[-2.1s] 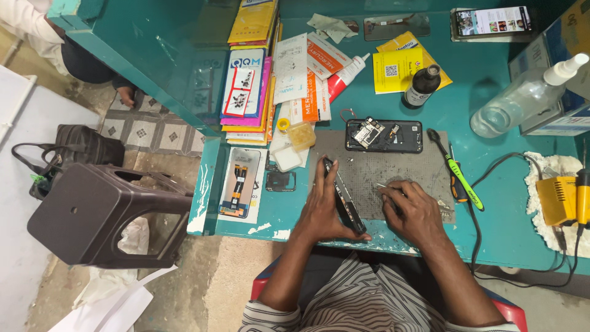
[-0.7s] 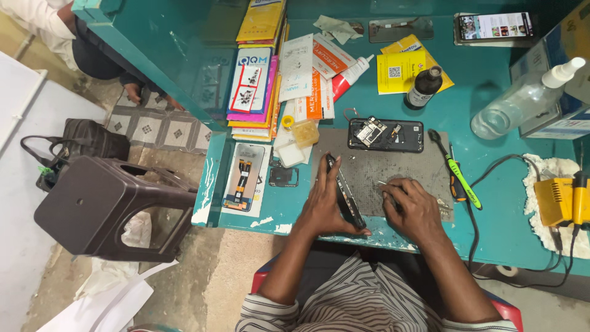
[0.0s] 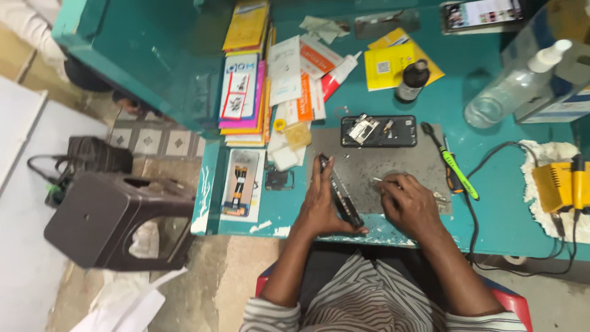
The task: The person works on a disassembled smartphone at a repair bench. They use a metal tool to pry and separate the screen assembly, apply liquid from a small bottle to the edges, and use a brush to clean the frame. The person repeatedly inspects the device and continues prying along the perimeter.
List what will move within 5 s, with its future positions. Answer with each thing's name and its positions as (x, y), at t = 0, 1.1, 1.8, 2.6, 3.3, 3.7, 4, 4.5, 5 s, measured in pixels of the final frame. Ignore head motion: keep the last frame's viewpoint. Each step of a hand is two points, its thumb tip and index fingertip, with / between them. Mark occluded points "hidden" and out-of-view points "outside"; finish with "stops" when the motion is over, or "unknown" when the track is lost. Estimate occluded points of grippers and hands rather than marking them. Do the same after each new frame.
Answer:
phone frame with grey inner plate: (341, 194) (338, 177) stops
left hand: (364, 236)/(327, 157) (363, 219)/(329, 145) unknown

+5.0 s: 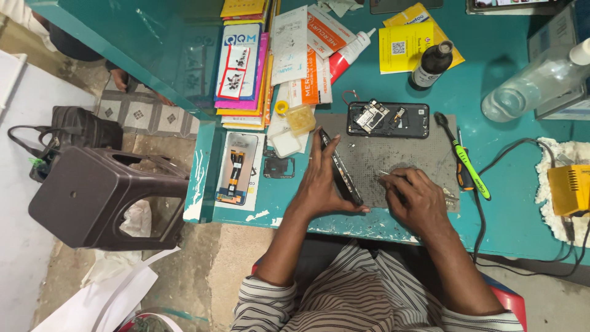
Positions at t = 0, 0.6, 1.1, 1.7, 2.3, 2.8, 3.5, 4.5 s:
metal tweezers: (393, 174) (392, 174) (393, 176) (392, 207) (379, 209) (378, 208) stops
left hand: (365, 215)/(335, 135) (365, 214)/(335, 134) (364, 218)/(335, 137) (363, 227)/(333, 145) stops
right hand: (390, 189)/(386, 177) (390, 189)/(386, 177) (391, 189)/(385, 178) (388, 217)/(389, 212) (376, 222)/(376, 215) (374, 220)/(374, 214) stops

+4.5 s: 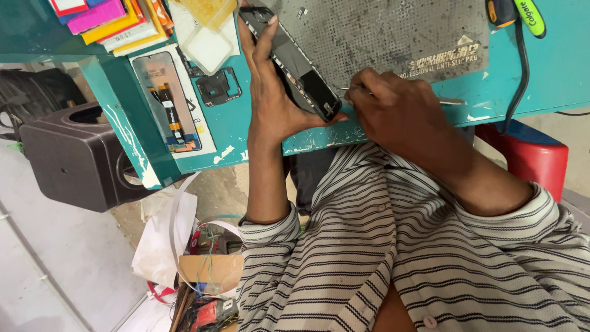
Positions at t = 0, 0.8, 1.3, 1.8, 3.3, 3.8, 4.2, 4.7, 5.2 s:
phone frame with grey inner plate: (291, 65) (292, 64) (292, 65) (292, 64) (290, 75) (296, 76) (306, 93) (304, 113) (348, 141)
metal tweezers: (356, 89) (357, 89) (345, 75) (341, 70) (385, 56) stops
green and black toothbrush: (527, 12) (527, 12) (527, 12) (527, 12) (527, 12) outside (448, 9) (356, 94) hidden
left hand: (350, 119)/(270, 24) (348, 119)/(270, 24) (349, 116)/(269, 21) (350, 116)/(269, 21) (344, 121)/(259, 35) (349, 121)/(258, 36) (365, 145)/(271, 61) (369, 154)/(276, 101) (394, 188)/(329, 148)
right hand: (357, 107)/(360, 97) (359, 104)/(359, 96) (347, 88)/(348, 83) (345, 83)/(345, 79) (589, 59)/outside outside (454, 23)/outside (380, 117)/(356, 81) (373, 99)/(356, 76)

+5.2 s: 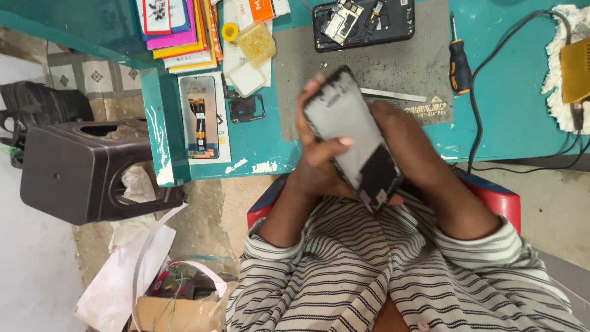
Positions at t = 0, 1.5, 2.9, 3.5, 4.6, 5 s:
phone frame with grey inner plate: (352, 138) (309, 126) (315, 109) (313, 109) (324, 114) (324, 112)
metal tweezers: (387, 94) (387, 94) (368, 77) (379, 85) (352, 68) (346, 67)
green and black toothbrush: hidden (404, 116) (427, 75) stops
left hand: (383, 188)/(341, 134) (325, 135)/(282, 124) (352, 152)/(304, 80) (352, 152)/(305, 80) (353, 165)/(309, 74) (351, 162)/(310, 73)
right hand: (369, 126)/(357, 108) (420, 139)/(403, 109) (370, 87)/(371, 77) (377, 102)/(364, 71) (332, 81)/(330, 76) (337, 80)/(329, 73)

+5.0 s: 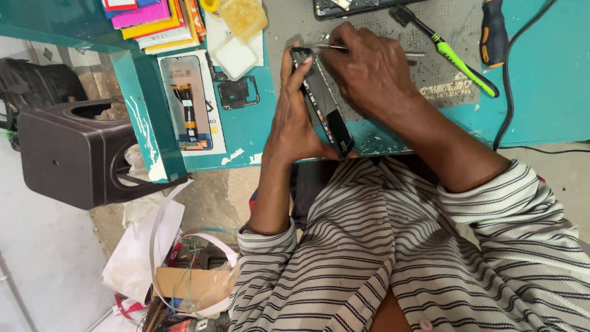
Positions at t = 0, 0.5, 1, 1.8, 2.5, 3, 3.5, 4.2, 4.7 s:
phone frame with grey inner plate: (322, 101) (321, 102) (319, 104) (319, 107) (325, 116) (325, 119) (317, 115) stops
metal tweezers: (346, 48) (340, 54) (338, 60) (347, 45) (400, 54) stops
left hand: (353, 154)/(304, 58) (355, 155)/(304, 60) (353, 156)/(302, 62) (356, 157)/(300, 70) (353, 165)/(305, 79) (355, 167)/(305, 81) (344, 169)/(280, 71) (343, 172)/(281, 73) (340, 178)/(279, 72)
right hand: (336, 61)/(327, 54) (336, 67)/(325, 51) (333, 73)/(324, 58) (333, 58)/(329, 49) (323, 56)/(328, 49) (328, 57)/(338, 51) (317, 62)/(323, 46) (320, 61)/(326, 53) (324, 55)/(328, 50)

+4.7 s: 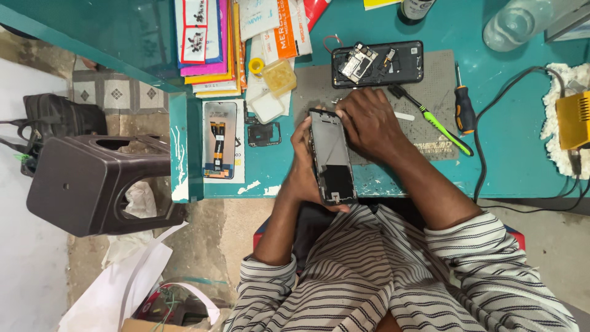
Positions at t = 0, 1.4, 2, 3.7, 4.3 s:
phone frame with grey inner plate: (332, 157) (319, 151) (321, 174) (269, 199) (280, 200)
small dark brown bottle: (416, 9) (416, 9) hidden (444, 36) (426, 148)
left hand: (348, 210)/(306, 117) (385, 193)/(287, 156) (330, 228)/(311, 129) (279, 266)/(248, 156) (292, 275)/(258, 152)
right hand: (339, 111)/(343, 108) (383, 168)/(369, 152) (421, 172)/(392, 160) (501, 4)/(468, 5) (425, 145)/(436, 137)

